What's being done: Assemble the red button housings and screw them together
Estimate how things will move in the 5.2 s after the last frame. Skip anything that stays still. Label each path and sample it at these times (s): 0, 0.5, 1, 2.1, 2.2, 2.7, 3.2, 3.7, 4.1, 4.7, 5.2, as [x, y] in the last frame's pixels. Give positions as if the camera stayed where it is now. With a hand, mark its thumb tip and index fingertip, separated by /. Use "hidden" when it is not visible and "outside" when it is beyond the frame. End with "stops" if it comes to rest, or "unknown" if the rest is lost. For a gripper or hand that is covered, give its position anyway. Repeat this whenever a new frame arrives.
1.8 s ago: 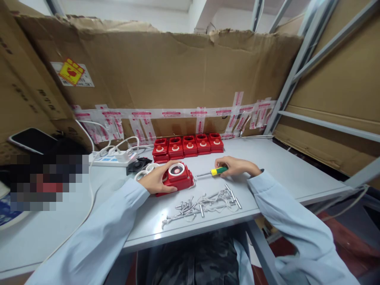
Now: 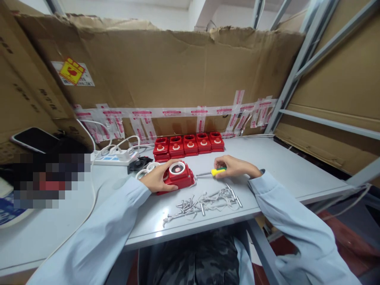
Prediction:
red button housing with white ring: [179, 177] [178, 172] [180, 172] [174, 172] [174, 172] [160, 159] [158, 157] [175, 169] [186, 172] [188, 174] [188, 174]
green and yellow screwdriver: [214, 172] [199, 163] [198, 165] [196, 168] [197, 170] [193, 174] [195, 177] [220, 192] [214, 155] [200, 145] [206, 153]
left hand: [176, 188]/[181, 162] [177, 184]/[181, 158] [178, 183]/[182, 158] [177, 180]/[177, 156] [176, 179]/[176, 156] [166, 163]/[158, 145] [165, 161]/[156, 141] [179, 178]/[177, 153] [188, 183]/[190, 157] stops
right hand: [217, 178]/[216, 171] [192, 171]/[202, 173] [195, 174]/[202, 176] [196, 173]/[195, 169] [197, 172]/[196, 168] [196, 179]/[190, 173] [200, 182]/[197, 177] [229, 196]/[227, 193] [221, 164]/[220, 153] [197, 131]/[205, 140] [201, 141]/[210, 148]

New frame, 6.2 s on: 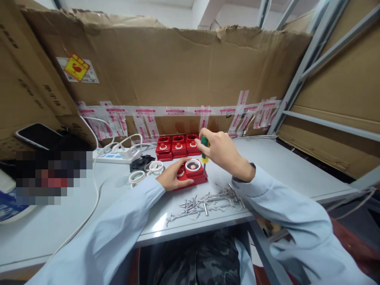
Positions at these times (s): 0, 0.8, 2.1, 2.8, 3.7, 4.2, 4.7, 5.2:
green and yellow screwdriver: [205, 155] [205, 155] [208, 155] [209, 154] [209, 153] [202, 156] [210, 144] [211, 142]
left hand: [193, 181]/[193, 160] [193, 181]/[193, 160] [193, 181]/[192, 161] [193, 181]/[193, 161] [193, 181]/[193, 161] [196, 182]/[195, 177] [196, 194]/[195, 186] [191, 183]/[193, 161]
right hand: [198, 139]/[201, 140] [202, 148]/[203, 144] [206, 149]/[202, 143] [209, 151]/[204, 138] [209, 149]/[204, 134] [206, 148]/[201, 134] [209, 131]/[208, 122] [210, 130]/[211, 126]

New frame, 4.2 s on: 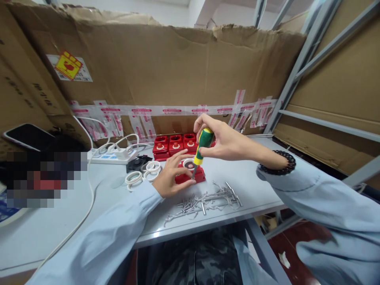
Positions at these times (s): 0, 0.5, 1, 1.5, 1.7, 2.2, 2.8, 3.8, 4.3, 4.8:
green and yellow screwdriver: [199, 156] [207, 143] [209, 141] [219, 141] [222, 141] [223, 142] [211, 142] [204, 145] [205, 144] [202, 148]
left hand: [194, 182]/[193, 176] [194, 194]/[193, 185] [189, 182]/[190, 161] [205, 200]/[200, 198] [204, 198]/[201, 196] [211, 196]/[207, 195] [188, 184]/[189, 159] stops
right hand: [203, 148]/[198, 133] [206, 130]/[205, 121] [207, 129]/[208, 125] [219, 129]/[220, 125] [221, 129]/[223, 125] [223, 130]/[224, 126] [209, 129]/[209, 125] [203, 132]/[203, 130] [204, 132]/[205, 130] [201, 135]/[201, 134]

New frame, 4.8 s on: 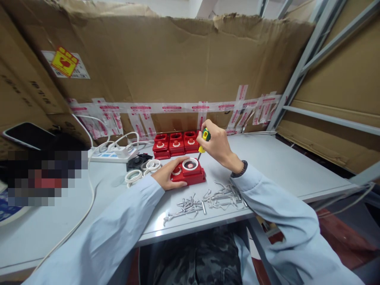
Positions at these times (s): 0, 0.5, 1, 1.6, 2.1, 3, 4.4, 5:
green and yellow screwdriver: [202, 146] [199, 144] [197, 144] [198, 144] [199, 144] [199, 143] [199, 143] [201, 135]
right hand: [201, 133]/[201, 132] [193, 132]/[193, 129] [199, 140]/[193, 134] [195, 135]/[192, 133] [198, 142]/[191, 137] [197, 136]/[194, 131] [198, 138]/[196, 129] [201, 128]/[199, 116]

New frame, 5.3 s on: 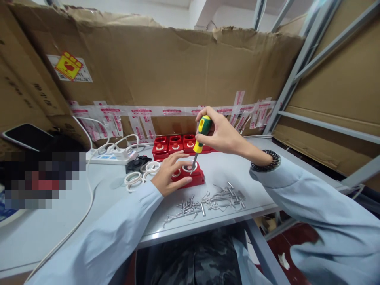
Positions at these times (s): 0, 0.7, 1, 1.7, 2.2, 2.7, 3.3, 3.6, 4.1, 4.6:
green and yellow screwdriver: [199, 145] [198, 144] [184, 146] [183, 149] [179, 150] [179, 151] [178, 152] [178, 152] [179, 151] [176, 149]
left hand: [190, 179]/[192, 164] [187, 191]/[189, 173] [186, 188]/[181, 156] [189, 186]/[185, 163] [188, 185]/[185, 168] [189, 186]/[185, 169] [188, 186]/[185, 169] [185, 173]/[185, 159] [180, 152]/[179, 146] [184, 155]/[180, 149]
right hand: [201, 135]/[199, 123] [199, 134]/[199, 125] [184, 137]/[184, 128] [181, 141]/[181, 135] [170, 138]/[175, 137] [178, 145]/[173, 141] [176, 146]/[169, 141] [171, 143]/[166, 138] [172, 140]/[168, 133] [167, 142]/[168, 136]

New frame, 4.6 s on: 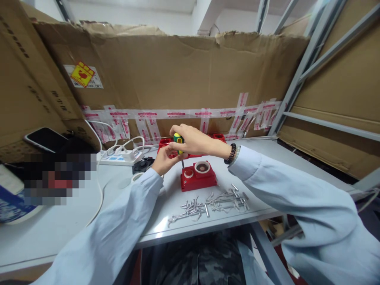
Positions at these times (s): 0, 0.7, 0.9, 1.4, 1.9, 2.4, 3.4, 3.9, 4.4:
green and yellow screwdriver: [180, 150] [181, 151] [182, 150] [179, 151] [184, 151] [180, 141] [184, 158] [187, 159] [184, 163]
left hand: [188, 156]/[184, 150] [187, 158]/[181, 150] [187, 161]/[186, 152] [188, 162]/[186, 158] [189, 168]/[186, 166] [185, 161]/[180, 162] [185, 186]/[188, 164] [186, 186]/[189, 171] [186, 186]/[187, 172]
right hand: [172, 144]/[173, 138] [174, 144]/[174, 138] [177, 145]/[175, 136] [178, 147]/[176, 138] [178, 144]/[175, 134] [177, 133]/[176, 120] [180, 148]/[177, 142] [183, 149]/[180, 143] [172, 151]/[184, 146]

